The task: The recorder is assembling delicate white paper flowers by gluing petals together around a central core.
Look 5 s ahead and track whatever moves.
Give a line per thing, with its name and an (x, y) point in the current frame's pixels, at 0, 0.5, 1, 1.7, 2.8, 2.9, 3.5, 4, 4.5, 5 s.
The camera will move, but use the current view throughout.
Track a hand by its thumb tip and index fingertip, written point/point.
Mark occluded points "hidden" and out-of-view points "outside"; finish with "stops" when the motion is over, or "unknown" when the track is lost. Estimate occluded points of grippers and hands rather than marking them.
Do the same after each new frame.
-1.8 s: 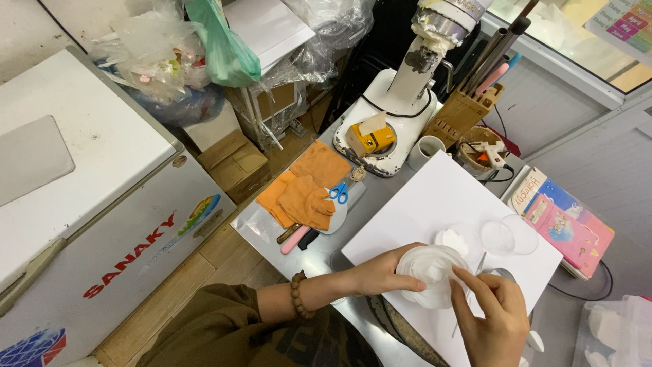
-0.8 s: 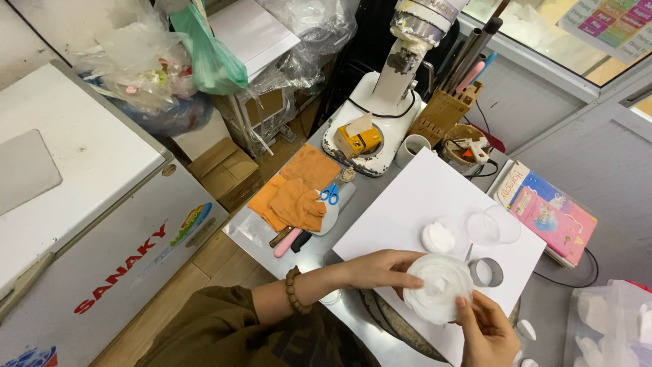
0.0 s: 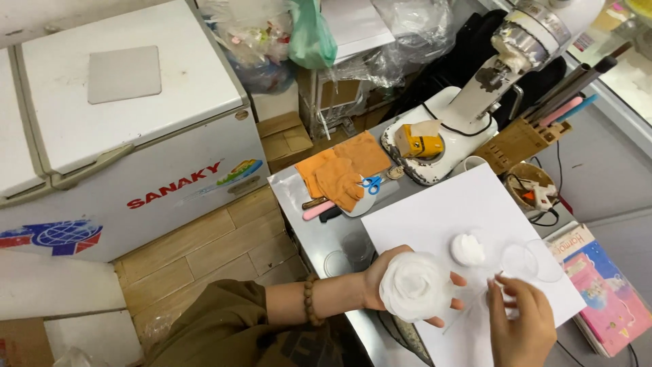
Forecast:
white paper rose: (415, 286) (392, 262) (404, 261) (448, 298) (440, 310) (440, 311) (443, 304) (444, 289) (441, 279) (436, 266)
white paper petal: hidden (456, 249) (462, 272) (462, 284) (453, 293) (452, 293) (460, 288) hidden hidden hidden
white paper petal: hidden hidden hidden hidden hidden hidden hidden (487, 249) (480, 257) (508, 279)
left hand: (417, 241)/(457, 265) (392, 216)/(431, 256) (404, 217)/(430, 256) (449, 242)/(484, 290) (451, 264)/(476, 308) (452, 265)/(473, 313) (446, 249)/(478, 293) (437, 230)/(479, 294) (445, 241)/(479, 277) (430, 220)/(474, 258)
right hand: (492, 283)/(501, 277) (459, 251)/(467, 242) (475, 290)/(485, 283) (477, 319)/(475, 298) (469, 320)/(464, 298) (468, 321)/(462, 298) (461, 312)/(467, 299) (491, 267)/(501, 258) (491, 264)/(499, 259) (517, 289)/(524, 270)

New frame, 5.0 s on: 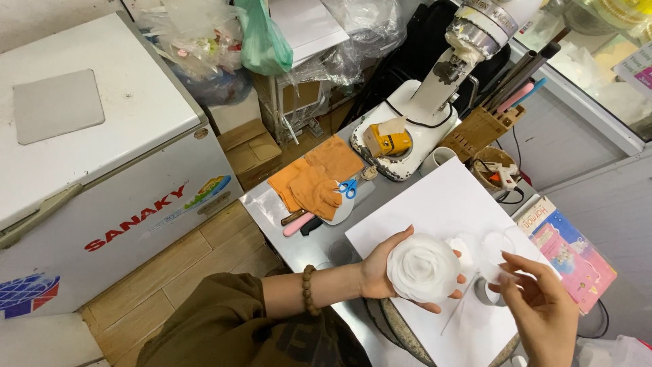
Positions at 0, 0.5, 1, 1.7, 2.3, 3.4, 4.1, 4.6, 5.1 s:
white paper rose: (423, 268) (421, 266) (420, 278) (415, 268) (410, 271) (400, 276) (415, 258) (390, 242) (393, 248)
white paper petal: (493, 269) (481, 276) (463, 266) (475, 284) (435, 265) (413, 267) hidden hidden hidden
left hand: (410, 222)/(458, 253) (405, 219)/(456, 253) (410, 237)/(449, 265) (387, 221)/(448, 245) (380, 230)/(438, 247) (371, 261)/(429, 259) (401, 225)/(445, 236) (372, 214)/(398, 210) (368, 218)/(407, 222)
right hand: (503, 278)/(506, 257) (485, 294)/(497, 264) (470, 280)/(484, 267) (484, 293)/(492, 288) (436, 286)/(443, 281) (419, 278)/(428, 268) (438, 285)/(446, 283) (435, 278)/(437, 277) (455, 257)/(460, 245)

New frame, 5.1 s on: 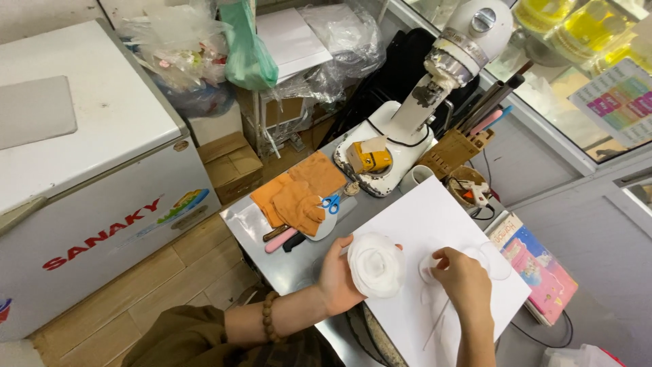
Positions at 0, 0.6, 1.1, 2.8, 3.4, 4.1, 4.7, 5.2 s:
white paper rose: (375, 265) (361, 254) (342, 230) (375, 280) (377, 261) (385, 259) stops
white paper petal: (430, 265) (463, 266) (480, 276) (414, 283) (415, 273) (388, 259) stops
left hand: (350, 236)/(387, 238) (329, 212)/(386, 234) (332, 194)/(372, 221) (377, 221)/(392, 268) (376, 206)/(379, 255) (369, 211)/(370, 254) (369, 219)/(368, 254) (371, 225)/(378, 260)
right hand: (433, 270)/(437, 259) (467, 269)/(466, 264) (488, 285)/(496, 267) (423, 295)/(427, 291) (429, 289)/(429, 276) (396, 277)/(397, 267) (393, 276)/(390, 264) (388, 277)/(390, 271)

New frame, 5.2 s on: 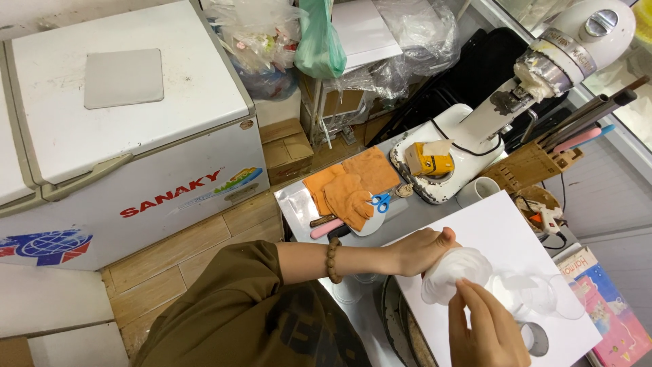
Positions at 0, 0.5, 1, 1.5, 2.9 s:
white paper rose: (455, 275) (441, 278) (441, 293) (442, 302) (442, 298)
white paper petal: (459, 273) (477, 320) stops
left hand: (451, 233)/(446, 270) (423, 226)/(446, 265) (429, 247)/(458, 282) (430, 273)/(458, 294) (425, 254)/(448, 294)
right hand: (460, 290)/(464, 285) (476, 313)/(483, 305) (455, 301)/(463, 292) (455, 301)/(465, 292) outside

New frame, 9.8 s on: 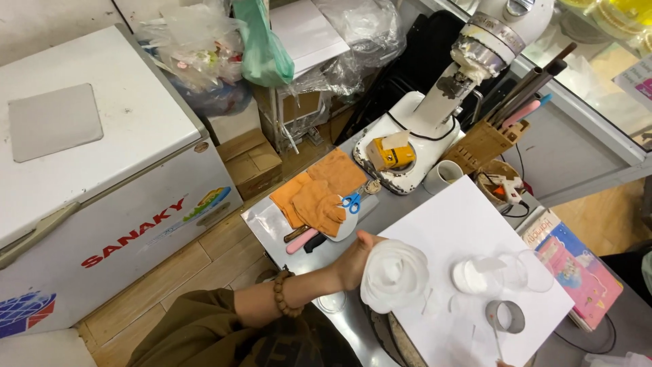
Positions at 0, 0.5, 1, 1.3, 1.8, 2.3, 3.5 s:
white paper petal: (464, 307) (447, 298) (482, 297) (477, 301) (401, 274) (398, 271) (386, 272)
left hand: (364, 237)/(407, 261) (366, 237)/(409, 258) (367, 237)/(407, 261) (374, 236)/(413, 263) (374, 258)/(411, 258) (373, 262)/(410, 254) (377, 270)/(418, 260)

